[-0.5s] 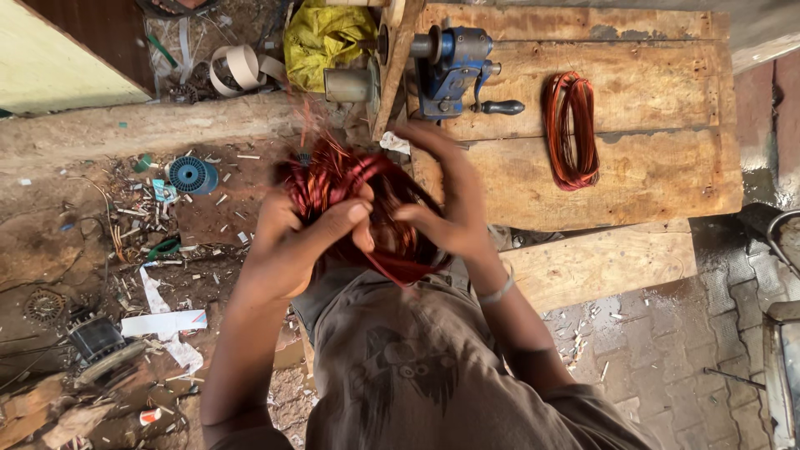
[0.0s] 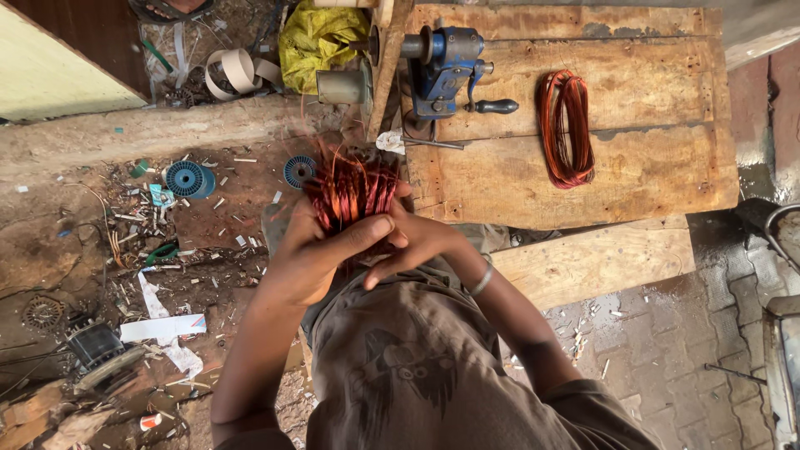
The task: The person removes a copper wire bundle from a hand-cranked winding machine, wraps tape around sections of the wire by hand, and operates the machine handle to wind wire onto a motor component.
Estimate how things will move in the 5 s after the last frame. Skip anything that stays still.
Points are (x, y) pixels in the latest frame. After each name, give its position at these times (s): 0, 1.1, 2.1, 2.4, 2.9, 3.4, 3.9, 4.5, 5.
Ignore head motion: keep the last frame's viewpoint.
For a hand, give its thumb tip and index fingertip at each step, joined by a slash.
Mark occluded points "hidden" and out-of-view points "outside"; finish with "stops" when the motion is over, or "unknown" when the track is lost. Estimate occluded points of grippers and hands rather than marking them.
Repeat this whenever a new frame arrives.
large copper wire coil bundle: (354, 202) (364, 205) (380, 199) (386, 218) (395, 205) (396, 199) (395, 206) (393, 203) (387, 204)
left hand: (381, 224)/(392, 194) (395, 220)/(390, 190) (368, 220)/(355, 191) (366, 224)/(360, 194) (398, 234)/(396, 184) (408, 235)/(407, 190) (401, 242)/(406, 220) (407, 239)/(409, 205) (405, 240)/(408, 220)
right hand: (373, 292)/(343, 250) (397, 210)/(403, 200) (431, 222)/(424, 190) (412, 236)/(411, 201) (394, 218)/(400, 207) (398, 217)/(409, 214) (388, 229)/(405, 227) (400, 223)/(409, 215) (389, 224)/(388, 211)

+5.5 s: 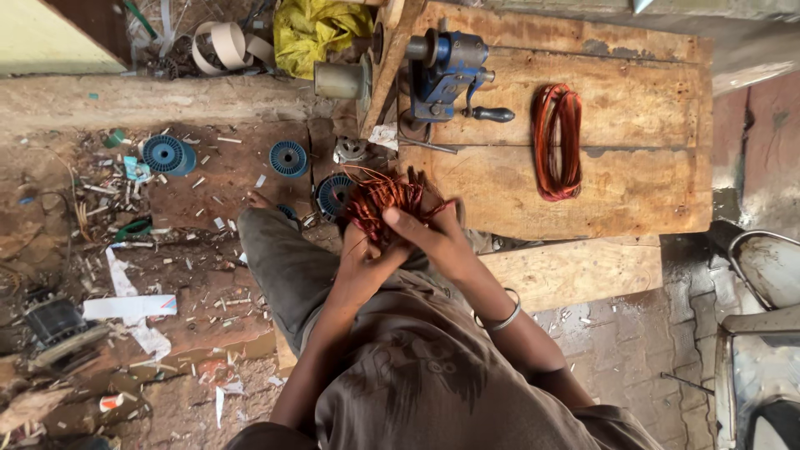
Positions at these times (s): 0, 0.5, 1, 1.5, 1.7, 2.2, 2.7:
large copper wire coil bundle: (388, 204) (365, 198) (349, 205) (389, 233) (329, 205) (281, 155) (276, 143)
left hand: (404, 238)/(404, 218) (405, 221)/(400, 206) (362, 205)/(360, 191) (408, 280)/(407, 278) (340, 255)/(351, 235) (262, 159)/(280, 177) (262, 146)/(278, 189)
right hand: (387, 218)/(397, 223) (416, 199)/(392, 199) (396, 223)/(405, 178) (383, 256)/(350, 207) (374, 231)/(358, 202) (344, 208)/(350, 188) (341, 196)/(351, 187)

